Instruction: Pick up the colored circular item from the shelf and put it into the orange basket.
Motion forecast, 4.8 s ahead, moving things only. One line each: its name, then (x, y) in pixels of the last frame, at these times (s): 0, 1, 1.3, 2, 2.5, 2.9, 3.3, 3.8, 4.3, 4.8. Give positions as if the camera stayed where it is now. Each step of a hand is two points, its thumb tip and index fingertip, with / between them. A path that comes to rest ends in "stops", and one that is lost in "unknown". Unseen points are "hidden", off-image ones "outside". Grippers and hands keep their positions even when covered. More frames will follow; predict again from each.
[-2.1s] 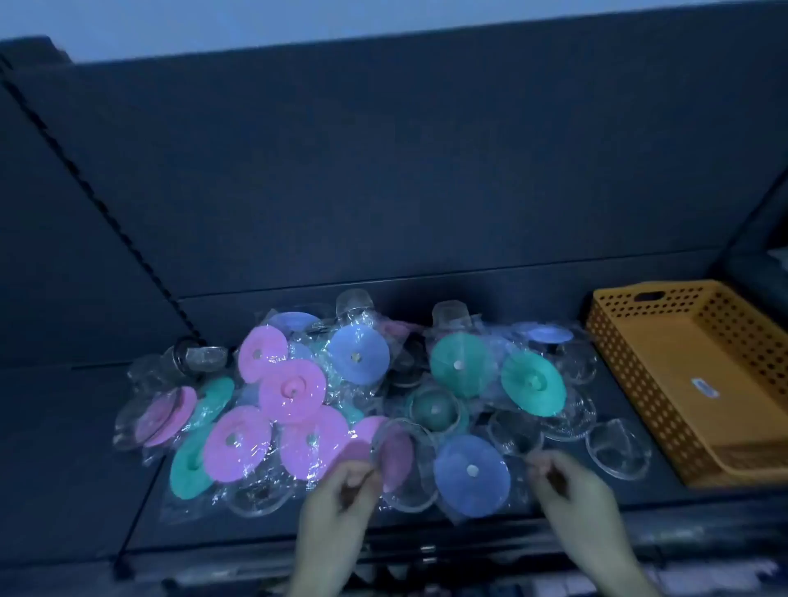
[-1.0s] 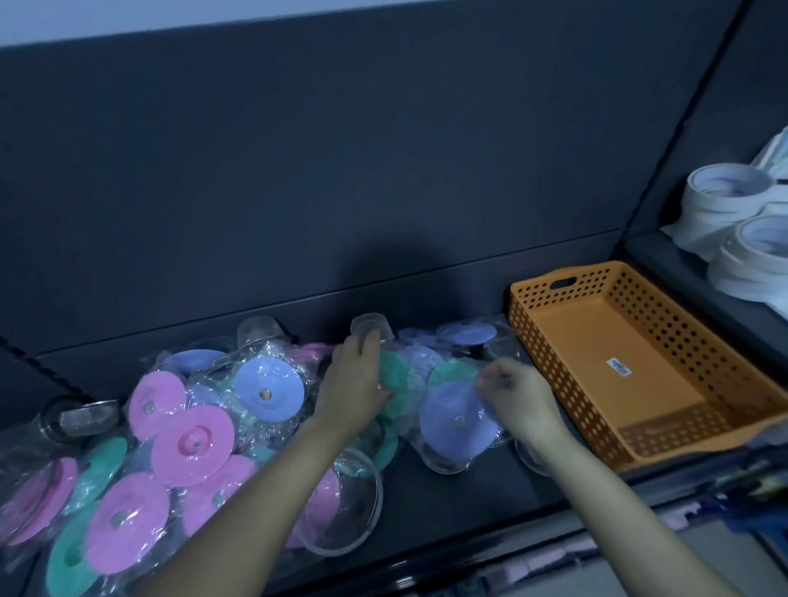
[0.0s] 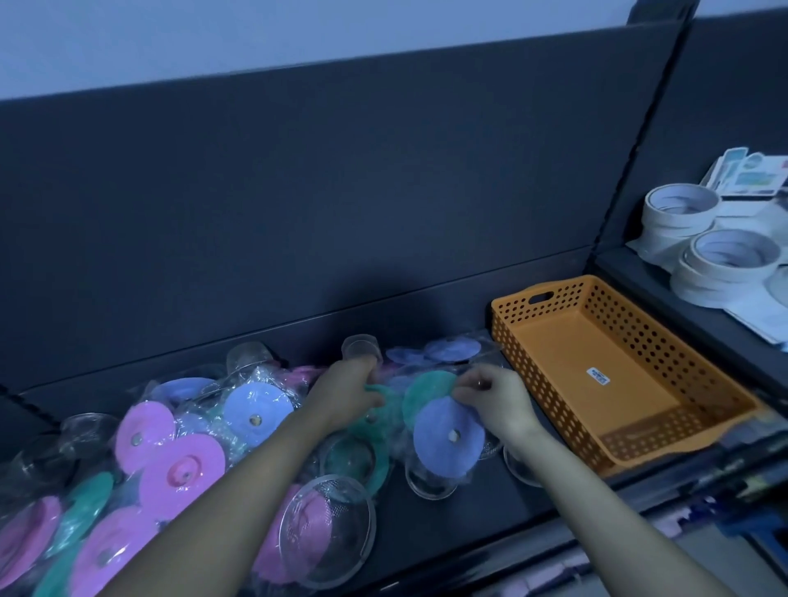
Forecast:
bagged blue and green lids: (449, 434) (593, 329) (608, 315) (578, 349) (585, 343) stops
bagged green and blue lids: (379, 406) (501, 338) (546, 321) (531, 322) (516, 319) stops
bagged blue lids: (452, 350) (452, 350) (452, 350) (452, 350) (452, 350) (452, 350) (446, 347) (426, 354) (472, 306) (504, 312)
bagged pink lids: hidden (366, 387) (366, 387) (366, 387) (366, 387) (376, 389) (386, 390) (383, 368) (404, 368) (417, 362)
left hand: (381, 398)/(367, 387) (493, 318)/(473, 317) (535, 308)/(522, 309) (531, 327)/(504, 286) (433, 379)/(423, 343) (397, 395)/(405, 344) (373, 400)/(389, 352) (367, 369)/(366, 373) (391, 349)/(394, 350) (419, 353)/(416, 342)
right hand: (457, 395)/(457, 390) (643, 336)/(641, 332) (651, 322)/(647, 320) (609, 374)/(619, 351) (522, 358)/(509, 333) (444, 389)/(435, 345) (445, 390)/(424, 344) (454, 347)/(445, 338) (502, 296)/(494, 293) (543, 309)/(529, 312)

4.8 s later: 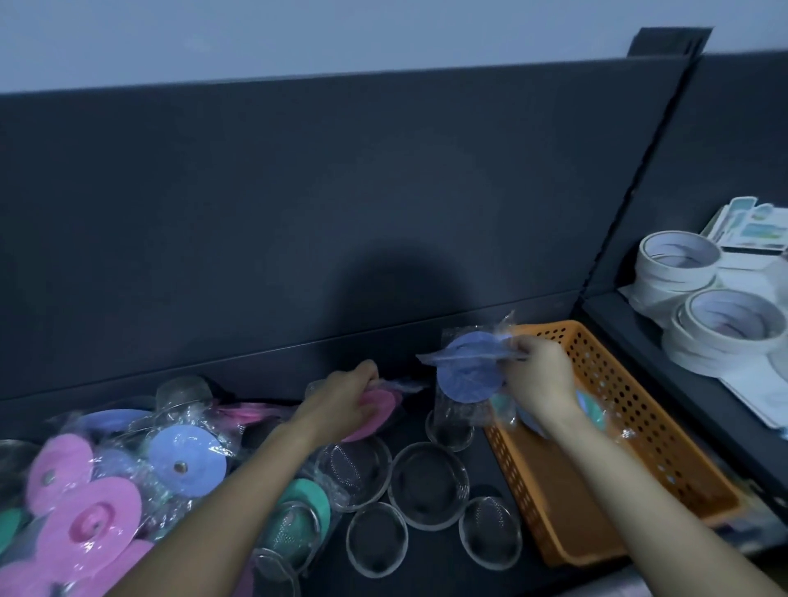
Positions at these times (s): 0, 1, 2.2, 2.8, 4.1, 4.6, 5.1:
bagged blue lids: (470, 364) (588, 343) (556, 378) (548, 386) stops
bagged pink lids: (369, 412) (537, 369) (516, 395) (513, 410) stops
bagged pink lids: (90, 527) (90, 527) (90, 527) (90, 527) (142, 557) (142, 573) (118, 551)
bagged blue and pink lids: (186, 460) (186, 460) (186, 460) (186, 460) (220, 530) (273, 476) (158, 588)
left hand: (374, 402)/(370, 390) (516, 344)/(506, 348) (500, 377)/(504, 351) (181, 482)/(187, 444) outside/(132, 535) outside/(107, 541) (82, 594)/(78, 528)
right hand: (514, 365)/(498, 366) (633, 374)/(622, 357) (528, 388)/(517, 392) (302, 454)/(296, 447) (222, 585)/(211, 582) (315, 513)/(284, 508) (222, 581)/(161, 586)

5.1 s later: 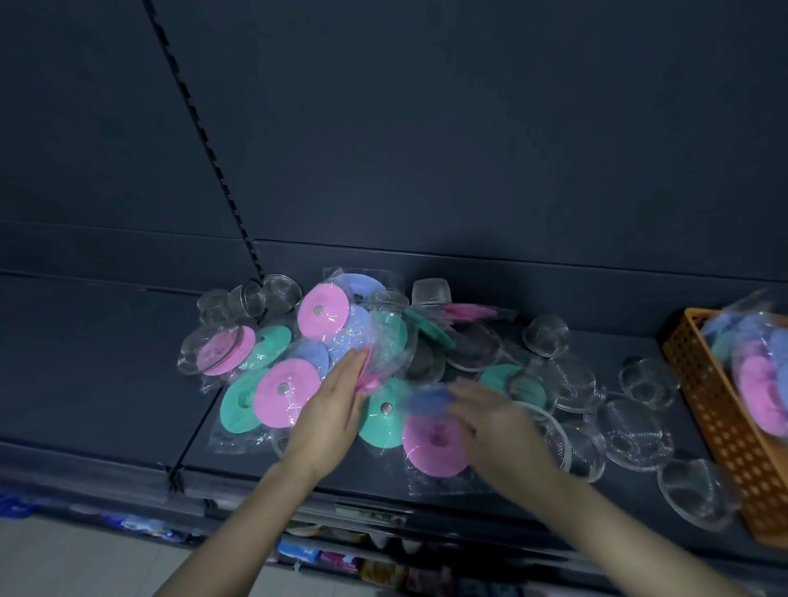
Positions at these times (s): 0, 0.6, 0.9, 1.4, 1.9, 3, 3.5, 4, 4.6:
bagged pink lids: (368, 375) (367, 383) (402, 373) (607, 335) outside outside stops
bagged blue and pink lids: (430, 402) (437, 408) (457, 378) (666, 338) outside outside hidden hidden hidden
bagged pink and green lids: (286, 393) (286, 393) (286, 393) (286, 393) (286, 393) (286, 393) (286, 393) (290, 391) (247, 346)
left hand: (361, 390)/(368, 343) (358, 402)/(361, 354) (386, 394)/(387, 345) (639, 355)/(650, 303) outside (610, 397)/(604, 368) (392, 405)/(395, 381) (312, 439)/(294, 364) (225, 352)/(238, 346)
right hand: (470, 418)/(428, 403) (441, 444)/(440, 380) (471, 387)/(459, 371) (657, 350)/(659, 347) outside (684, 425)/(682, 420) (490, 409)/(488, 407) (365, 441)/(395, 391) (379, 415)/(408, 388)

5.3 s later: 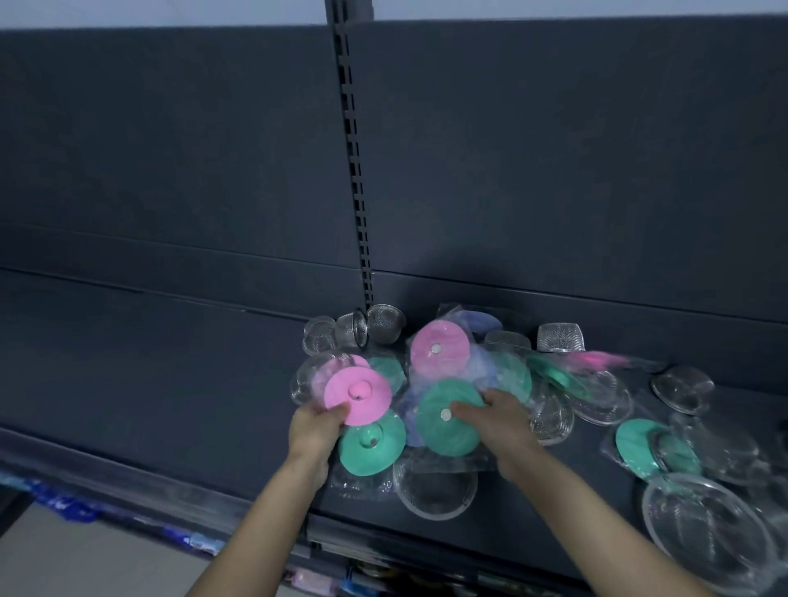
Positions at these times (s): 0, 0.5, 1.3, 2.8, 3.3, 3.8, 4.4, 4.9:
bagged pink and green lids: (358, 395) (374, 378) (383, 433) (463, 384) (686, 401) outside outside outside
bagged green, blue and pink lids: (449, 416) (500, 391) (446, 362) (597, 385) outside outside outside outside
left hand: (346, 410)/(342, 403) (362, 396)/(359, 397) (392, 434)/(355, 420) (481, 398)/(437, 354) (718, 421)/(647, 364) outside outside outside
right hand: (449, 406)/(456, 401) (496, 382)/(501, 377) (445, 355)/(454, 350) (592, 387)/(604, 371) outside outside outside outside

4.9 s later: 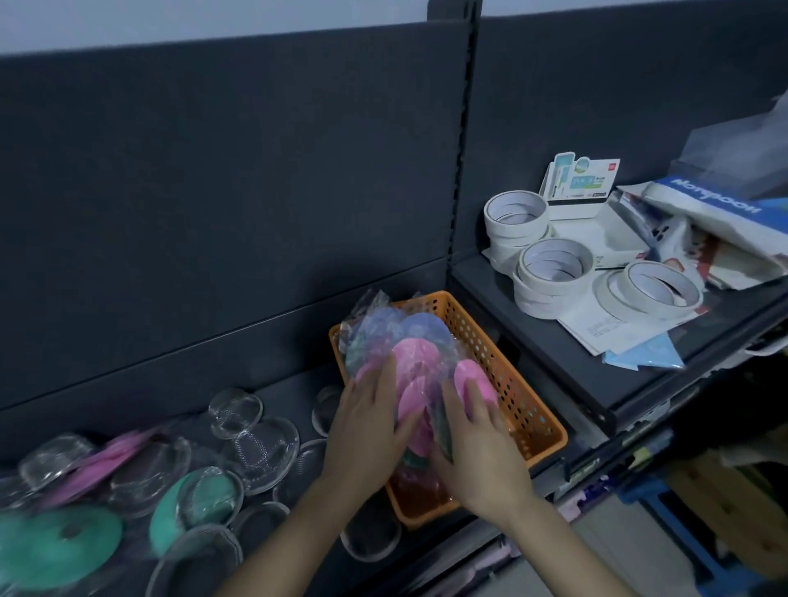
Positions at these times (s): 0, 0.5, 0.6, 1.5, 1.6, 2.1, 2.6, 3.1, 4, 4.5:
bagged pink and green lids: (415, 382) (358, 406) (347, 415) (305, 453) stops
bagged green, blue and pink lids: (463, 394) (414, 418) (402, 425) (375, 474) stops
bagged green lid: (62, 544) (62, 544) (62, 544) (62, 544) (62, 544) (39, 569) (42, 520) (104, 443) (96, 422) (207, 397)
bagged pink lids: (98, 466) (98, 466) (98, 466) (98, 466) (98, 466) (98, 466) (98, 466) (98, 466) (62, 470) (130, 411)
orange plastic basket: (446, 406) (405, 421) (397, 427) stops
left hand: (421, 404)/(390, 350) (363, 435)/(337, 377) (350, 443)/(323, 385) outside outside outside outside outside outside outside
right hand: (429, 445)/(447, 373) (386, 508)/(399, 431) (379, 530)/(392, 443) (104, 567)/(108, 508) (59, 592)/(64, 530) outside (44, 537)/(13, 515) (99, 484)/(83, 447) (114, 453)/(79, 433) (184, 394)/(170, 396)

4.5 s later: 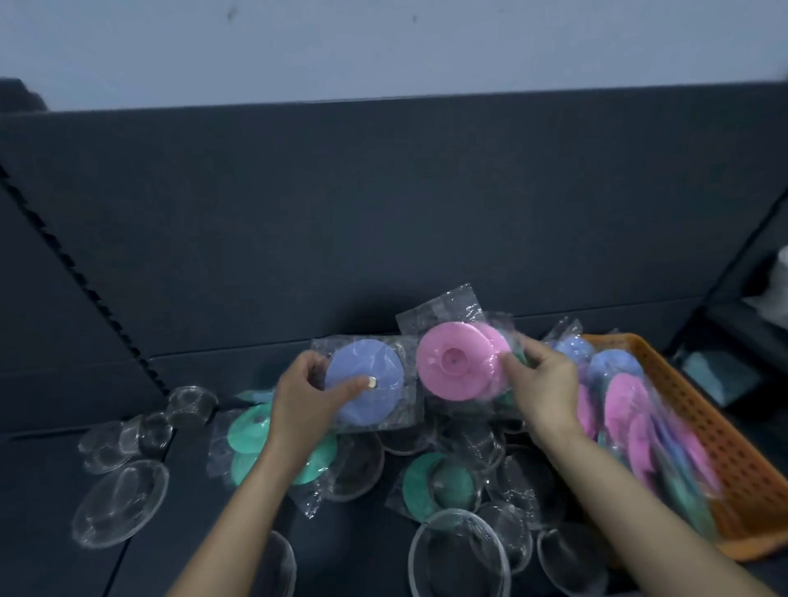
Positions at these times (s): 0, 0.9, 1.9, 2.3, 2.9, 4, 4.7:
bagged blue lids: (364, 383) (617, 375) (604, 382) stops
bagged green lid: (515, 367) hidden hidden (717, 433) stops
bagged pink lids: (459, 361) (699, 374) (657, 387) (665, 388) (666, 403) stops
bagged green lid: (436, 487) (436, 487) (436, 487) (436, 487) (436, 487) hidden (409, 558)
left hand: (370, 380)/(329, 383) (640, 366)/(602, 326) (626, 384)/(588, 335) (595, 388)/(574, 342) (519, 403)/(514, 391) (304, 471)/(290, 442) (305, 466)/(269, 447)
right hand: (504, 359)/(495, 358) (771, 388)/(757, 362) (643, 419)/(682, 371) (625, 417)/(641, 378) (567, 425)/(568, 388) (408, 447)/(414, 452) (430, 557)/(410, 558)

